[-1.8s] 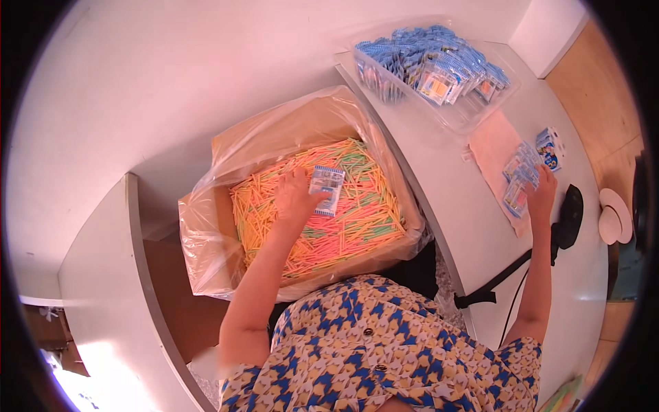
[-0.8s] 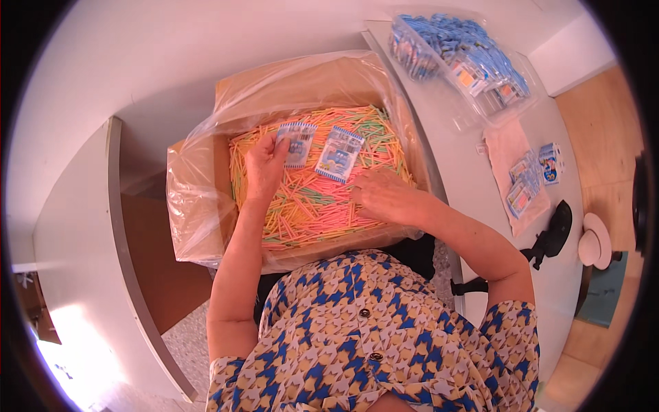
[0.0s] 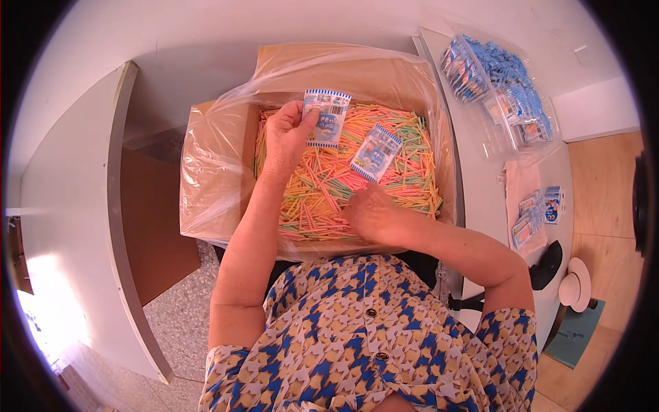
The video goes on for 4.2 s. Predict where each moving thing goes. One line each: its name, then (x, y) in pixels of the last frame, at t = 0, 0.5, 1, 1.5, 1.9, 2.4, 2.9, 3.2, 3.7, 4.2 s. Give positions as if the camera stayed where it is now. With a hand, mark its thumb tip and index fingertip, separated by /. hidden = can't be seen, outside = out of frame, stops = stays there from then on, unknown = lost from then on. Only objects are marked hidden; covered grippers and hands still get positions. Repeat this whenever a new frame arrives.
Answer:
blue and clear plastic packet: (324, 117) (333, 144) (339, 150) (346, 153) (351, 157) (355, 152) (360, 174) (365, 173) (370, 177) (370, 180)
bunch of colorful thin sticks: hidden (380, 168) (361, 123) (392, 118) (402, 128) (386, 126) (377, 140) (361, 142) (363, 139) (372, 151)
left hand: (316, 111)/(319, 111) (330, 134)/(339, 129) (339, 140)/(347, 133) (344, 144)/(353, 139) (346, 152)/(349, 151) (349, 152)/(351, 147) (356, 169)/(356, 164) (363, 169)/(365, 166) (363, 171)/(366, 164) (362, 176)/(367, 169)
right hand: (362, 220)/(363, 216) (378, 164)/(375, 178) (354, 106)/(355, 109) (383, 100)/(381, 121) (392, 106)/(394, 132) (376, 104)/(369, 127) (378, 113)/(365, 121) (354, 133)/(342, 134) (373, 134)/(356, 109) (362, 129)/(372, 138)

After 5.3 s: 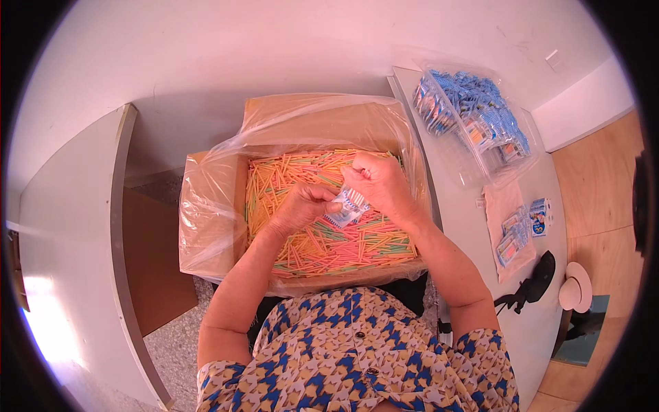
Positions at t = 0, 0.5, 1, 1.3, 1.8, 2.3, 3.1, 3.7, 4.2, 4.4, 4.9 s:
blue and clear plastic packet: (347, 207) (347, 207) (340, 205) (343, 200) (337, 195) (367, 202) (521, 229) (516, 225) stops
blue and clear plastic packet: (356, 197) (356, 197) (356, 197) (356, 197) (356, 197) (371, 200) (384, 202) (393, 199) (349, 197) (322, 183) (310, 179)
bunch of colorful thin sticks: (357, 186) (358, 186) (374, 184) (371, 188) (339, 188) (387, 209) hidden hidden hidden hidden hidden
left hand: (339, 208)/(343, 204) (340, 205)/(344, 206) (334, 200)/(335, 202) (336, 203)/(339, 196) (335, 197)/(340, 190) (322, 198)/(328, 190) (337, 194)/(331, 176) (343, 182)/(339, 175) (318, 179)/(324, 176) (306, 169)/(310, 168) (309, 167)/(313, 163)
right hand: (347, 172)/(368, 180) (349, 171)/(368, 178) (363, 163)/(377, 174) (356, 167)/(369, 178) (335, 177)/(352, 180) (396, 211)/(399, 194) (520, 236)/(530, 224) (447, 222)/(450, 205) (370, 245)/(370, 236) (365, 258)/(361, 248) (356, 263)/(356, 257)

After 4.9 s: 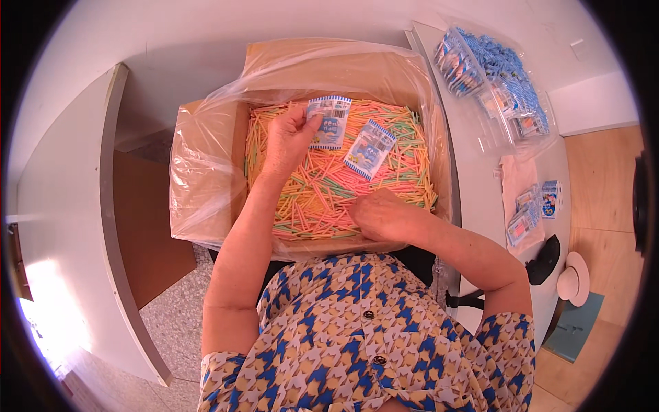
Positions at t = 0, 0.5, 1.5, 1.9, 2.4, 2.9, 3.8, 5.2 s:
blue and clear plastic packet: (327, 123) (341, 133) (349, 187) (356, 206) (342, 183) (333, 141) (337, 143) (362, 166)
bunch of colorful thin sticks: hidden hidden (374, 197) (367, 181) (374, 159) (381, 138) (387, 171) (402, 138)
left hand: (319, 116)/(323, 113) (330, 128)/(335, 123) (343, 181)/(352, 174) (348, 203)/(360, 193) (337, 181)/(347, 173) (326, 139)/(334, 130) (330, 136)/(339, 128) (357, 171)/(358, 166)
right hand: (367, 226)/(367, 219) (377, 216)/(377, 210) (378, 209)/(381, 205) (368, 191)/(363, 191) (366, 215)/(369, 207) (372, 133)/(367, 144) (369, 184)/(375, 191) (388, 115)/(391, 132)

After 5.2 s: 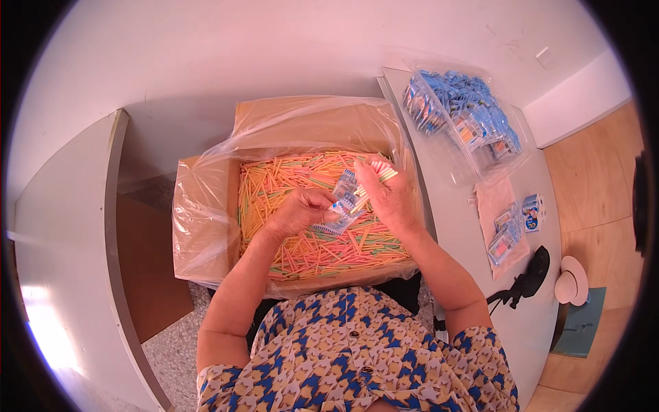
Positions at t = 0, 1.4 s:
blue and clear plastic packet: (338, 213) (344, 197)
bunch of colorful thin sticks: (372, 185) (350, 195)
right hand: (358, 167)/(362, 182) (350, 204)/(354, 158)

